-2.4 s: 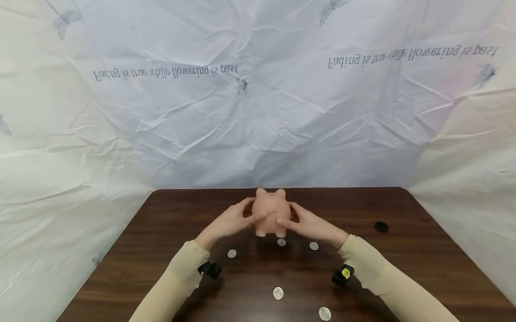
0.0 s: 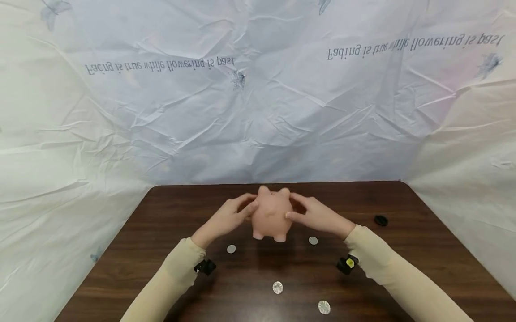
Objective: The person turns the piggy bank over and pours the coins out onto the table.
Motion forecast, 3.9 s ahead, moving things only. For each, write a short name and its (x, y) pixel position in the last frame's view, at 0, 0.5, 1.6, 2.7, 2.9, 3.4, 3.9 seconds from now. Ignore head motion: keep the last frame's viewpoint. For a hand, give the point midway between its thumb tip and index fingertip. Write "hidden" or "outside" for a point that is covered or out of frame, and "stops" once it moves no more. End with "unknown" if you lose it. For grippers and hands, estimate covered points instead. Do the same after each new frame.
pink piggy bank: (272, 214) (271, 216) (272, 195) (272, 194) (275, 193) (270, 196) (270, 215)
left hand: (262, 203) (261, 212) (261, 194) (262, 193) (260, 196) (257, 203) (258, 211)
right hand: (283, 206) (282, 211) (284, 197) (284, 193) (291, 195) (287, 200) (286, 205)

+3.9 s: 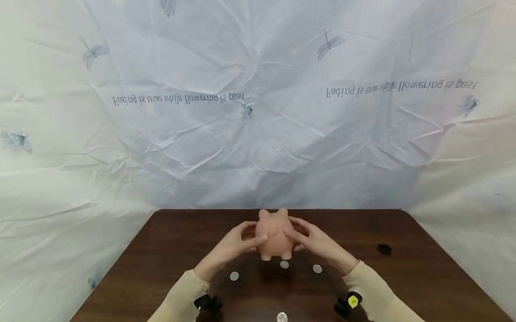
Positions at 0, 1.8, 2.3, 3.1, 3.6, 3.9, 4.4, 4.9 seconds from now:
pink piggy bank: (275, 234) (273, 223) (273, 223) (274, 223) (275, 221) (275, 232) (276, 224) (276, 222)

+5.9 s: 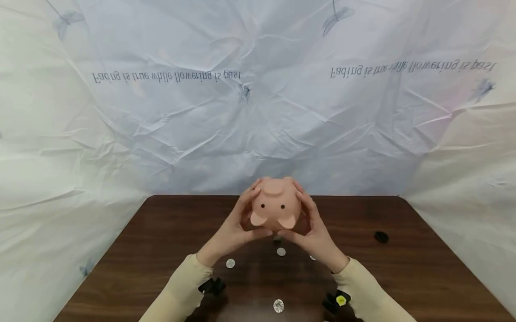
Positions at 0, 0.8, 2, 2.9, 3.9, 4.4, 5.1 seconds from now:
pink piggy bank: (276, 204) (281, 212) (275, 230) (271, 214) (267, 221) (273, 215) (270, 206)
left hand: (267, 209) (269, 207) (267, 213) (258, 204) (259, 207) (263, 220) (262, 207)

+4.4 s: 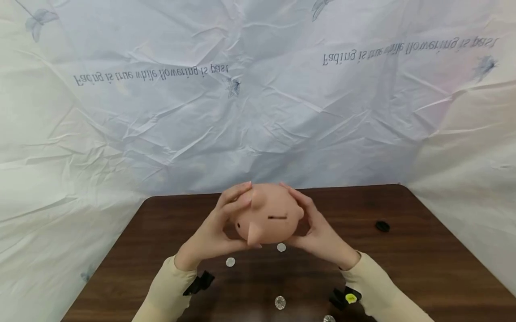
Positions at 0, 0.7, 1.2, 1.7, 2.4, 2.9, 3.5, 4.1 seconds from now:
pink piggy bank: (267, 214) (265, 204) (264, 220) (267, 230) (268, 202) (267, 228) (266, 195) (270, 227)
left hand: (257, 220) (256, 205) (256, 213) (256, 229) (256, 200) (256, 228) (251, 193) (257, 221)
right hand: (285, 213) (284, 208) (282, 219) (284, 230) (291, 200) (287, 227) (292, 196) (285, 219)

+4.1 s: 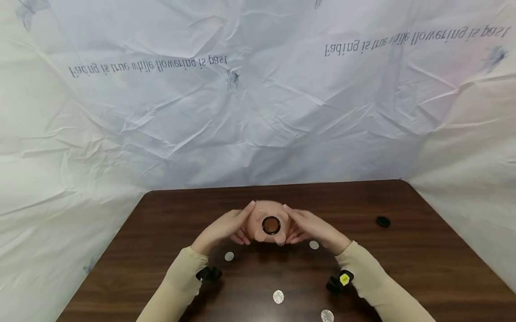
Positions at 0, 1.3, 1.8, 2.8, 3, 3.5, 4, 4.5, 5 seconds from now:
pink piggy bank: (268, 223) (266, 200) (267, 191) (267, 192) (265, 197) (267, 198) (270, 213) (273, 199) (270, 209)
left hand: (256, 216) (254, 194) (252, 196) (254, 197) (254, 198) (250, 192) (254, 202) (261, 200) (264, 207)
right hand: (285, 214) (285, 199) (287, 200) (290, 194) (288, 196) (289, 197) (285, 207) (286, 201) (285, 205)

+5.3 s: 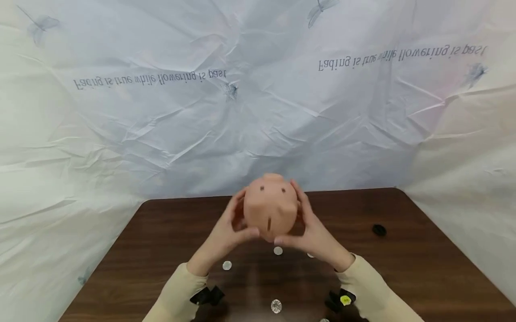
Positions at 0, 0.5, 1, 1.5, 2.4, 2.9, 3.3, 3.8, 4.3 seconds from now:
pink piggy bank: (270, 207) (269, 207) (268, 208) (271, 210) (266, 216) (266, 220) (267, 220) (269, 229) (264, 232)
left hand: (260, 212) (259, 210) (261, 213) (261, 216) (259, 216) (258, 217) (261, 218) (262, 234) (256, 222)
right hand: (284, 214) (283, 210) (282, 209) (284, 215) (278, 214) (280, 214) (281, 216) (285, 223) (275, 224)

